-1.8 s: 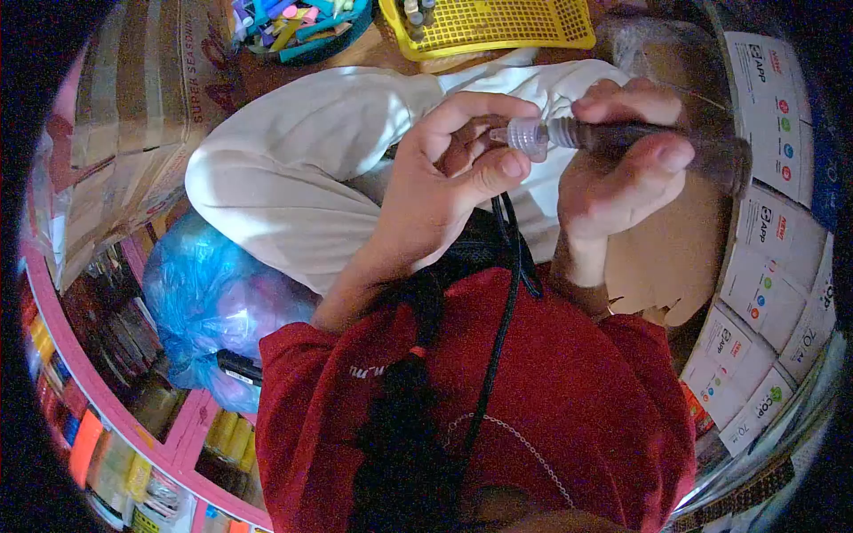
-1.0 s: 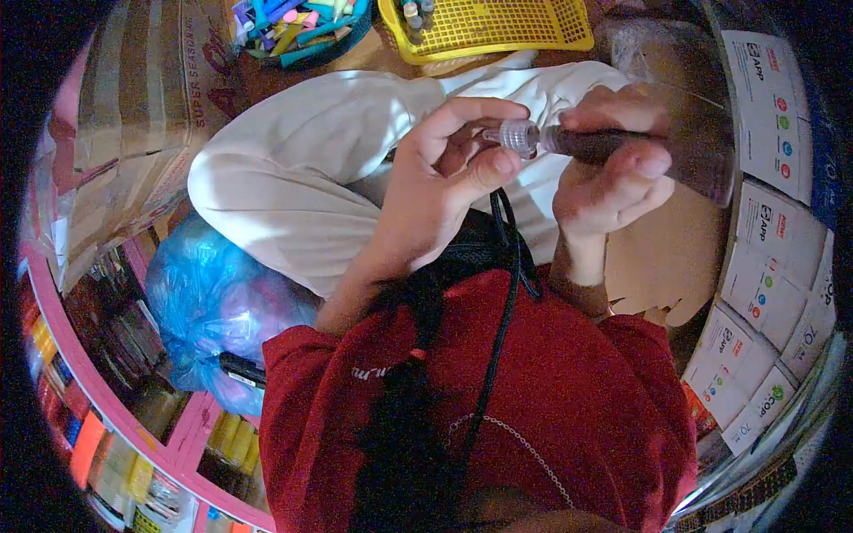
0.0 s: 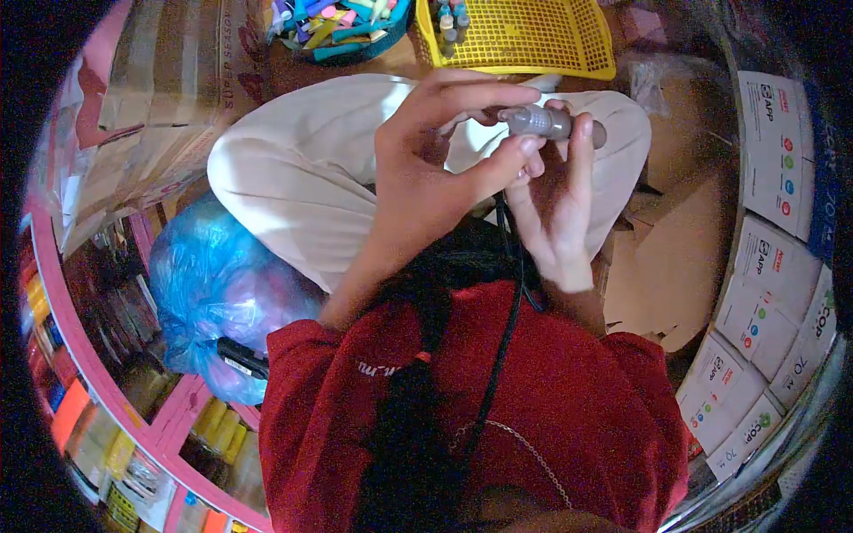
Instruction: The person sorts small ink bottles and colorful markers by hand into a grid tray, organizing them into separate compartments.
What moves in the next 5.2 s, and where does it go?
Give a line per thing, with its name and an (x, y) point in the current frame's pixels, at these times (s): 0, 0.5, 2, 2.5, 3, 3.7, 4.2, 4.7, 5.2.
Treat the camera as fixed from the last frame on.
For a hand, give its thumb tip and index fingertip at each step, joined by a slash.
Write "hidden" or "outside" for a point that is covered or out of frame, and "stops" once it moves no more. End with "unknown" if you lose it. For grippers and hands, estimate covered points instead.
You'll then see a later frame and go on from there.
brown ink bottle: (549, 125) (558, 118) (493, 105) (494, 38) (474, 38) (468, 35) stops
teal ink bottle: hidden hidden hidden hidden hidden hidden hidden (359, 13) (454, 52)
teal ink bottle: hidden hidden hidden hidden hidden hidden hidden (380, 36) (438, 59)
left hand: (527, 147)/(524, 90) (546, 141)/(507, 23) (471, 111)/(480, 85) (429, 60)/(409, 44) (435, 67)/(421, 68) (436, 68)/(422, 71) (347, 27)/(347, 19) (350, 27)/(346, 13) (456, 58)/(444, 42)
right hand: (590, 115)/(546, 102) (599, 116)/(554, 98) (473, 121)/(493, 98) (476, 46)/(488, 40) (465, 50)/(480, 38) (459, 49)/(477, 36) (483, 56)/(500, 42) (534, 51)/(532, 47) (514, 60)/(512, 54)

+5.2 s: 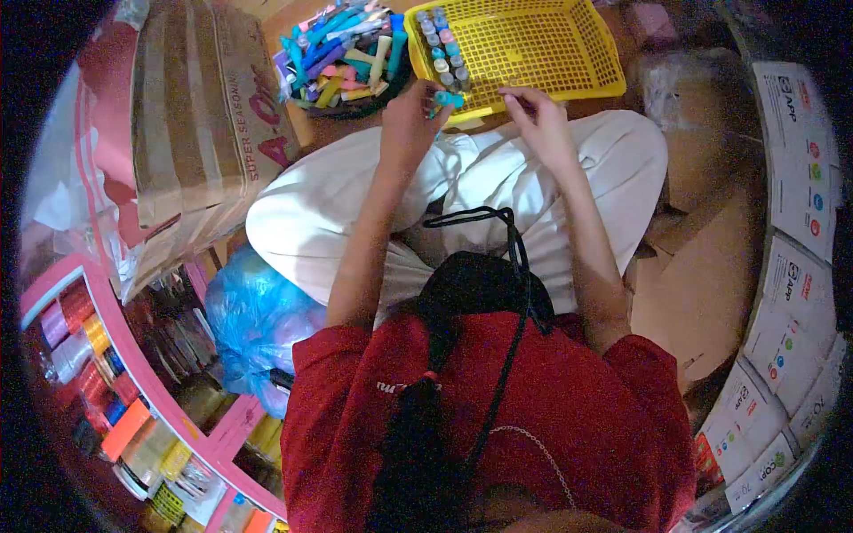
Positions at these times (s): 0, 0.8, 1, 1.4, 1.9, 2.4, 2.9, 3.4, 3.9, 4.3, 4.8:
teal ink bottle: (433, 112) (439, 121) (440, 123) (443, 127) (430, 111) (395, 102) (479, 111) (478, 88) (470, 90) stops
pale yellow ink bottle: hidden hidden hidden hidden hidden hidden hidden (431, 115) (422, 115) (415, 113) (370, 88)
left hand: (451, 108)/(436, 92) (456, 107)/(439, 95) (457, 104)/(441, 91) (448, 104)/(435, 98) (436, 128)/(420, 125) (407, 124)/(389, 129) (477, 123)/(463, 99) (450, 111)/(435, 104) (439, 112)/(432, 105) (431, 109)/(427, 104) (377, 80)/(363, 78)
right hand: (509, 99)/(508, 91) (509, 99)/(507, 94) (509, 98)/(508, 95) (510, 99)/(507, 95) (509, 101)/(507, 97) (511, 102)/(507, 97) (476, 129)/(478, 105) (482, 98)/(483, 82) (473, 100)/(479, 85) stops

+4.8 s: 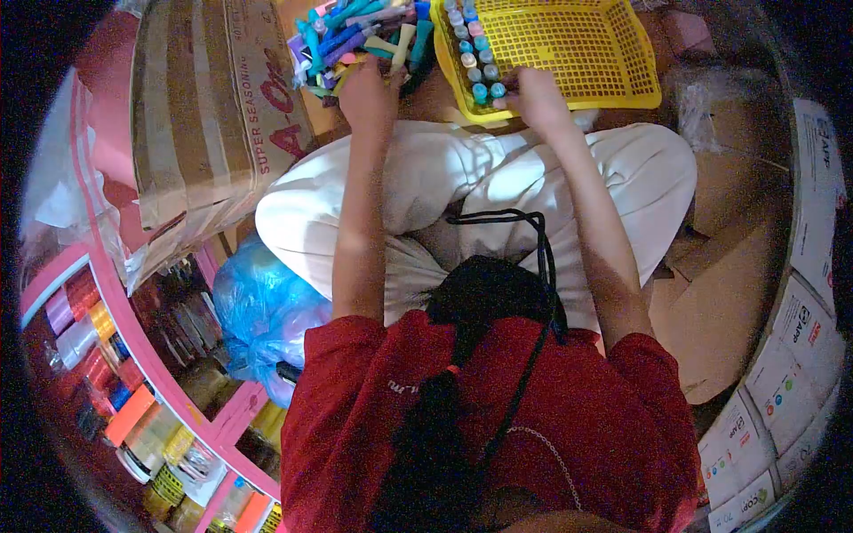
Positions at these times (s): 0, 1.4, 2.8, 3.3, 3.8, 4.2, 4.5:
pale yellow ink bottle: (391, 80) (474, 106) (477, 102) (460, 107) (455, 114) (368, 80) (365, 86)
left hand: (399, 72)/(384, 69) (483, 118)/(485, 91) (483, 110)/(476, 93) (455, 117)/(449, 93) (449, 124)/(438, 99) (360, 89)/(343, 79) (333, 80)/(308, 75)
right hand: (499, 105)/(509, 85) (503, 98)/(506, 80) (499, 96)/(504, 83) (503, 102)/(510, 82) (499, 100)/(508, 84) (490, 101)/(514, 70) (503, 76)/(541, 53)

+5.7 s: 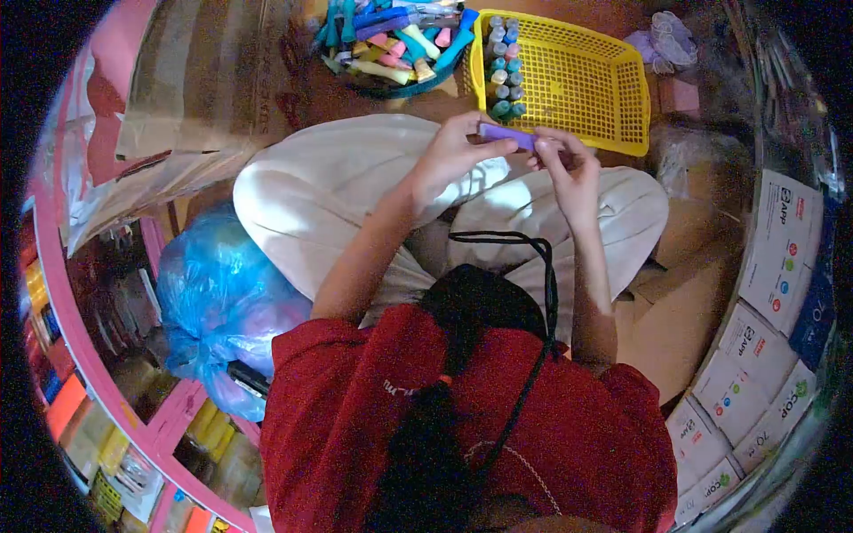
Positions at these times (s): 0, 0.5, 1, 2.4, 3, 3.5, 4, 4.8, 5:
purple ink bottle: (507, 136) (506, 125) (494, 123) stops
dusty pink ink bottle: hidden hidden hidden hidden (315, 24) (373, 94) hidden hidden hidden
left hand: (512, 143)/(505, 134) (447, 96)/(451, 93) (446, 93)/(452, 92) outside (304, 21)/(303, 14) (362, 70)/(359, 62) (374, 56)/(360, 54) (393, 58)/(384, 55) (388, 57)/(373, 52)
right hand: (536, 143)/(536, 134) (509, 130)/(527, 124) (493, 131)/(513, 124) (524, 137)/(529, 135) stops

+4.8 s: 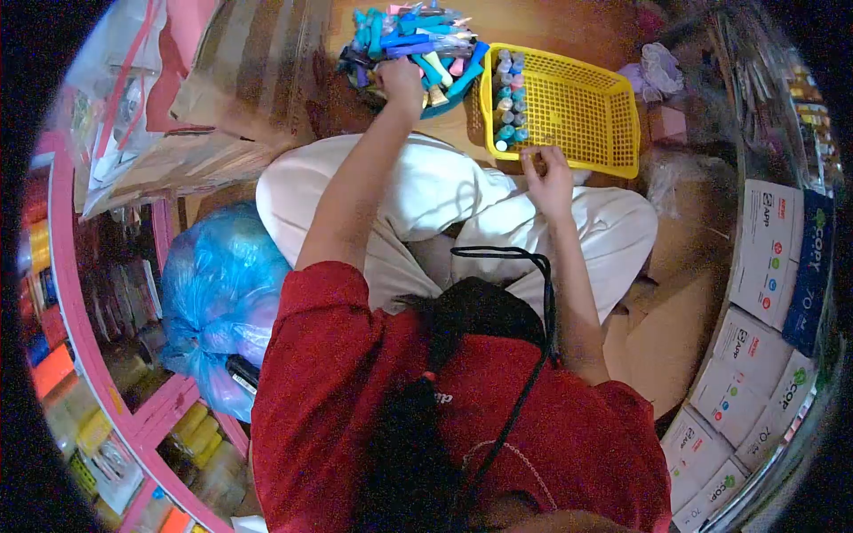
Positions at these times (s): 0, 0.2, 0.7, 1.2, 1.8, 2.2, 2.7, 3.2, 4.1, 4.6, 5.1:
purple ink bottle: (501, 145) (501, 145) (501, 145) (501, 145) (501, 145) (500, 145) (503, 146) (526, 149) (515, 149) (510, 145) (506, 145)
bright yellow ink bottle: hidden hidden (475, 102) (525, 144) (527, 150) (522, 149) (560, 150) (588, 167) (534, 159) (523, 156) (518, 156)
left hand: (410, 83)/(403, 80) (407, 82)/(395, 76) (449, 97)/(454, 95) (520, 143)/(522, 132) (494, 133)/(501, 127) (496, 138)/(499, 132) (507, 151)/(494, 142) (517, 144)/(510, 133) (486, 129)/(485, 123) (492, 147)/(500, 137) (489, 153)/(495, 144)
right hand: (526, 157)/(528, 154) (527, 157)/(530, 153) (532, 157)/(528, 146) (529, 158)/(537, 146) (524, 155)/(530, 140) (519, 156)/(526, 142) (551, 154)/(559, 148) (569, 163)/(566, 158) (528, 161)/(529, 141) (519, 159)/(527, 139) (514, 160)/(523, 141)

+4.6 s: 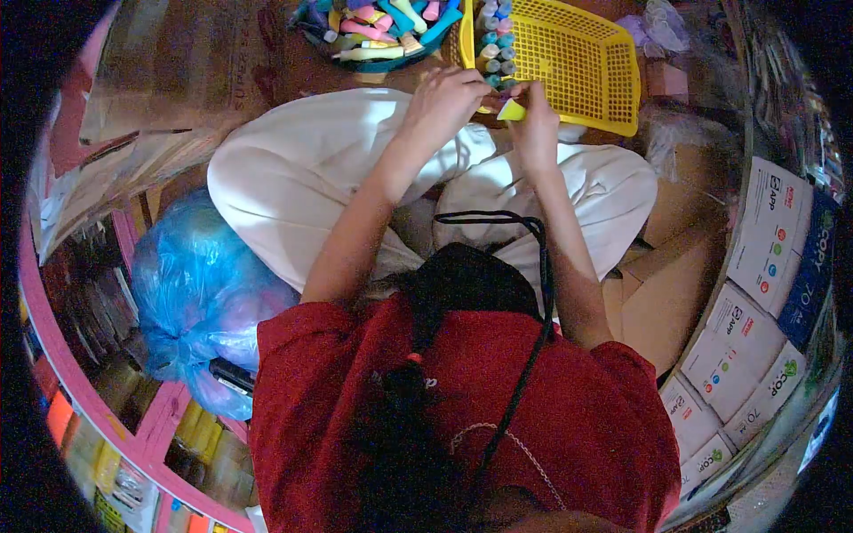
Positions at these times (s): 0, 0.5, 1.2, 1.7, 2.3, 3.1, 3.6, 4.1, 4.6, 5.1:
bright yellow ink bottle: (512, 111) (506, 110) (570, 110) (552, 101) (511, 103) stops
right hand: (507, 113)/(517, 92) (501, 114)/(512, 93) (574, 99)/(566, 98) (547, 102)/(549, 90) (524, 107)/(528, 98) (521, 107)/(520, 97) (515, 105)/(521, 95) (513, 104)/(521, 98) (517, 107)/(523, 101) (523, 104)/(525, 96)

